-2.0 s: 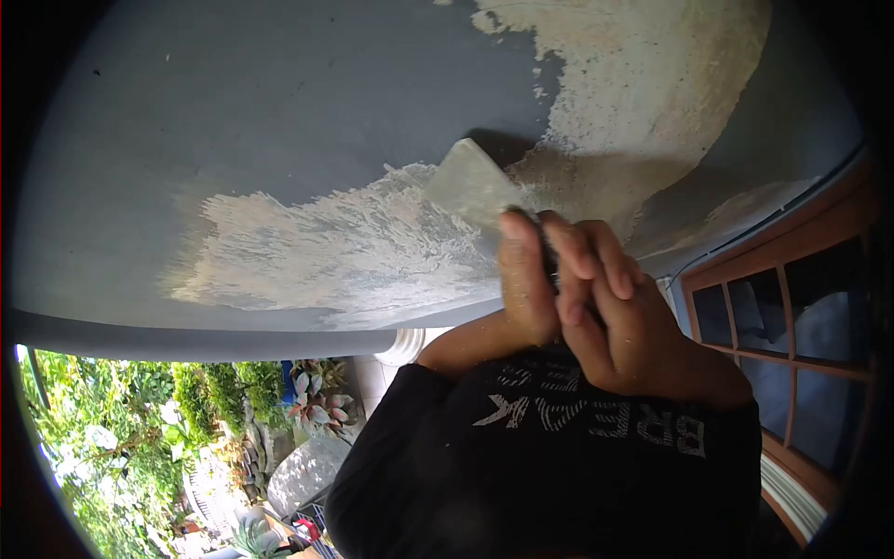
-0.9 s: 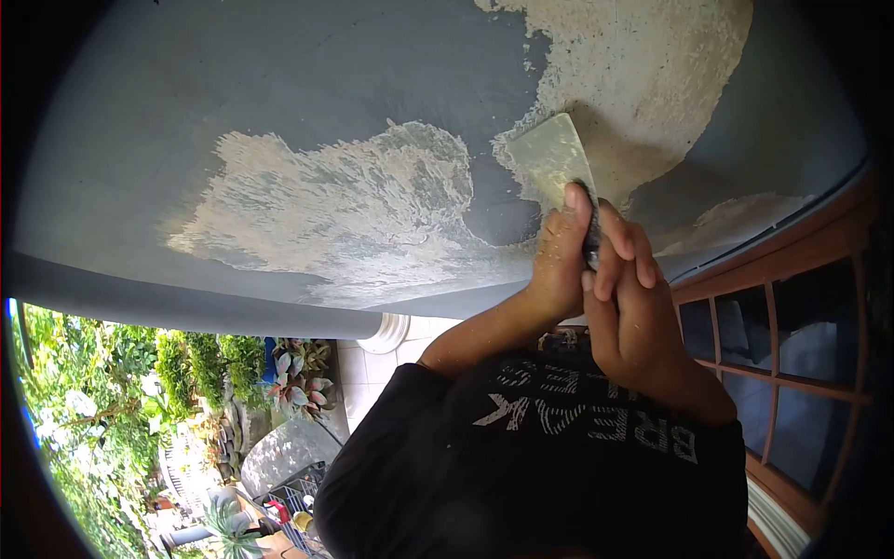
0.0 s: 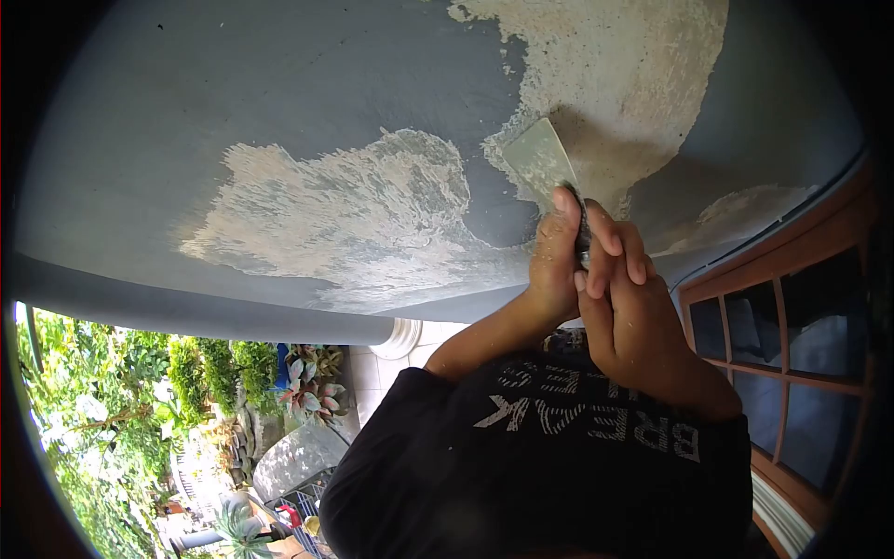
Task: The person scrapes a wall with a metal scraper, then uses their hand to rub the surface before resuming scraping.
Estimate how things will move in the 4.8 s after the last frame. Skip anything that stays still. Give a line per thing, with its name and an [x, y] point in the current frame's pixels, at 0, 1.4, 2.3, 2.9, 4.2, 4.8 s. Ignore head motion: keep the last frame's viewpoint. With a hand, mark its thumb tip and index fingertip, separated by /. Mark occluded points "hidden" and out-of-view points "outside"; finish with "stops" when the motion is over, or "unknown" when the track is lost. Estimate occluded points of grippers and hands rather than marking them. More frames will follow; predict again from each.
metal paint scraper: [549, 170] [533, 164] [541, 158] [543, 167] [519, 187] [514, 187]
left hand: [536, 189]/[607, 246] [521, 182]/[596, 235] [533, 173]/[612, 226] [524, 184]/[605, 241] [515, 202]/[572, 214] [514, 206]/[554, 239]
right hand: [582, 286]/[587, 273] [582, 278]/[584, 261] [583, 270]/[589, 268] [575, 277]/[580, 269] [581, 251]/[569, 240] [603, 166]/[629, 109]

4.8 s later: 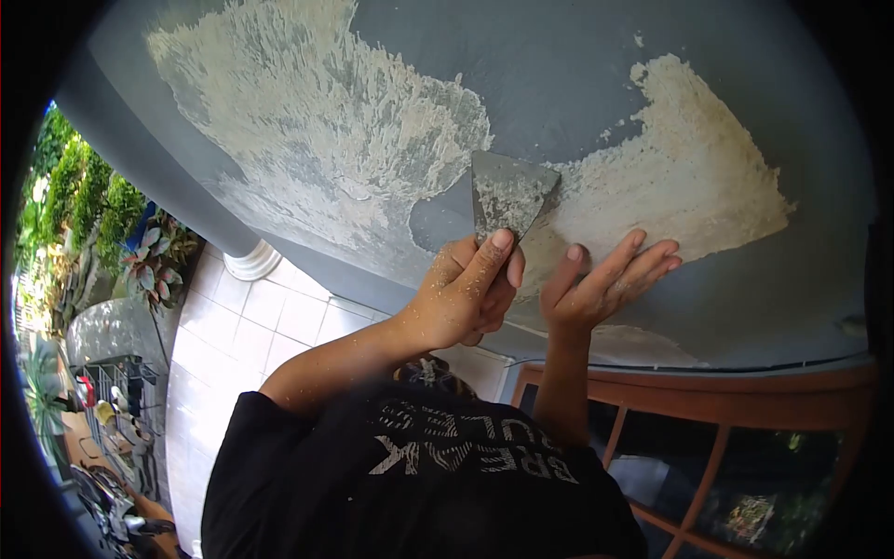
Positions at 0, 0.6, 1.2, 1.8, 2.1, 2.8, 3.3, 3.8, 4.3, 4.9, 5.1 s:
metal paint scraper: [506, 217] [510, 216] [501, 226] [522, 223] [542, 206] [510, 198] [438, 167] [411, 172] [452, 163] [383, 175] [387, 176]
left hand: [494, 232]/[506, 283] [499, 228]/[518, 287] [494, 237]/[520, 296] [514, 238]/[538, 295] [534, 221]/[557, 284] [496, 214]/[518, 275] [427, 181]/[448, 249] [401, 185]/[416, 254] [447, 177]/[449, 250] [376, 189]/[397, 253] [376, 196]/[399, 260]
right hand: [580, 252]/[638, 229] [573, 258]/[625, 235] [571, 261]/[618, 237] unknown

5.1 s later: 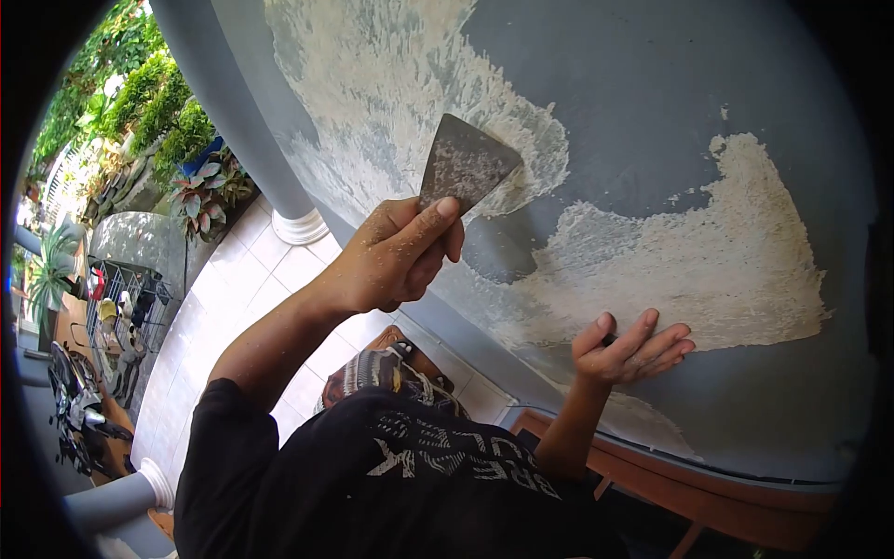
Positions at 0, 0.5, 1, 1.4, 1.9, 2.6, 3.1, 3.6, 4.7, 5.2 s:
metal paint scraper: [458, 180] [474, 187] [525, 170] [490, 184] [491, 184] [494, 183] [482, 185] [497, 189] [481, 191] [501, 187]
left hand: [443, 195]/[446, 263] [462, 198]/[459, 264] [507, 187]/[497, 260] [475, 199]/[474, 266] [479, 197]/[476, 262] [477, 200]/[473, 264] [470, 202]/[469, 270] [480, 199]/[477, 271] [471, 204]/[470, 269] [486, 198]/[482, 269]

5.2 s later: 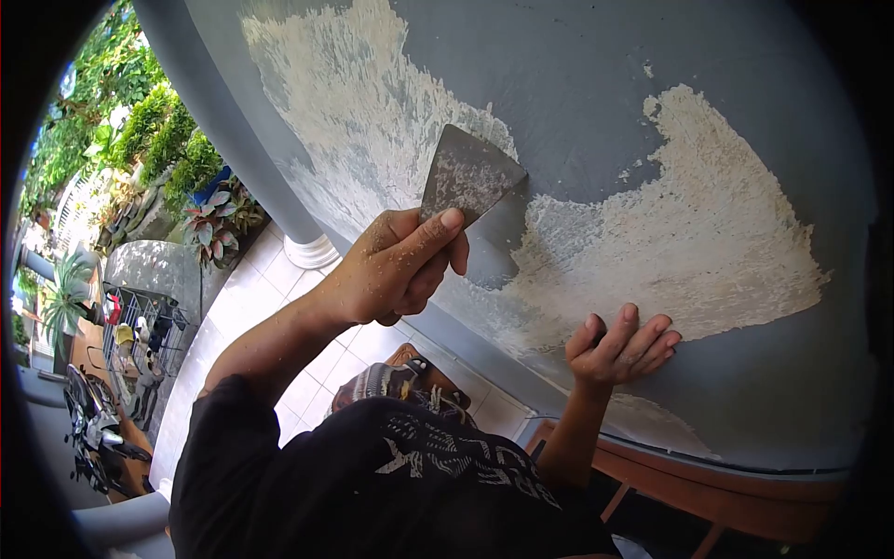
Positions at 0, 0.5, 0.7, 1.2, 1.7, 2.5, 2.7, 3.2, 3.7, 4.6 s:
metal paint scraper: [461, 191] [456, 199] [458, 190] [455, 194] [460, 190] [457, 188] [449, 188] [457, 193] [462, 204] [472, 177]
left hand: [447, 203]/[452, 271] [443, 213]/[449, 275] [444, 206]/[449, 270] [444, 206]/[451, 269] [451, 201]/[459, 268] [446, 201]/[450, 268] [440, 198]/[444, 267] [446, 207]/[454, 273] [453, 214]/[462, 279] [462, 188]/[473, 263]

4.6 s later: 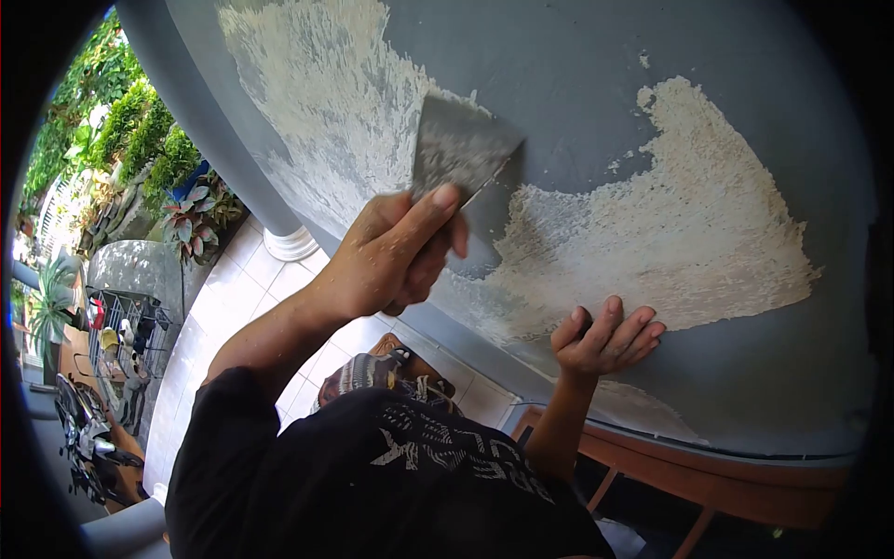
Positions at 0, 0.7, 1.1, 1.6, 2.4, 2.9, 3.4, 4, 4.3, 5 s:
metal paint scraper: [453, 166] [465, 197] [566, 270] [553, 267] [547, 240] [564, 266] [568, 262] [567, 252] [571, 265] [571, 266]
left hand: [442, 178]/[454, 255] [457, 208]/[464, 274] [562, 287]/[576, 336] [533, 260]/[536, 359] [528, 234]/[517, 327] [552, 261]/[526, 351] [557, 258]/[526, 344] [550, 247]/[529, 339] [560, 259]/[532, 347] [558, 260]/[533, 353]
right hand: [581, 313]/[613, 294] [585, 313]/[613, 296] [523, 368]/[520, 361] [508, 364]/[535, 326] [497, 334]/[515, 315] [502, 358]/[518, 338] [504, 350]/[521, 336] [513, 340]/[530, 324] [510, 349]/[529, 325] [509, 348]/[534, 323]

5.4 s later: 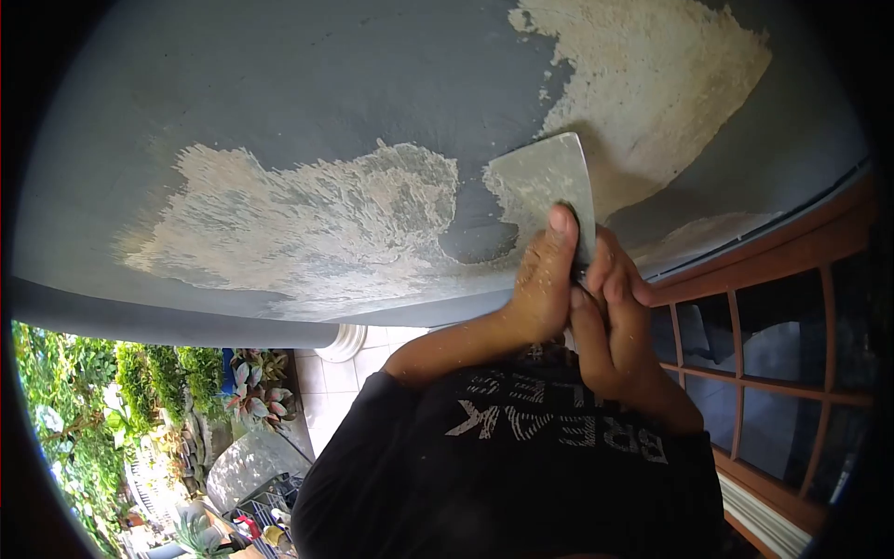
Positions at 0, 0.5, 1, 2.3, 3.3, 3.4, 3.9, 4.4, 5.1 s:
metal paint scraper: [555, 194] [577, 200] [541, 184] [534, 182] [557, 196] [559, 195] [554, 198] [573, 199] [564, 193]
left hand: [551, 202]/[594, 283] [562, 211]/[603, 295] [533, 199]/[582, 280] [520, 195]/[583, 274] [547, 204]/[591, 287] [549, 204]/[596, 287] [548, 209]/[587, 288] [567, 212]/[603, 290] [555, 202]/[602, 287]
right hand: [575, 299]/[574, 274] [583, 309]/[585, 284] [567, 300]/[567, 276] [570, 298]/[573, 265] [581, 310]/[578, 256] [580, 309]/[583, 271] [572, 304]/[577, 273] [586, 310]/[591, 267] [581, 306]/[587, 263]

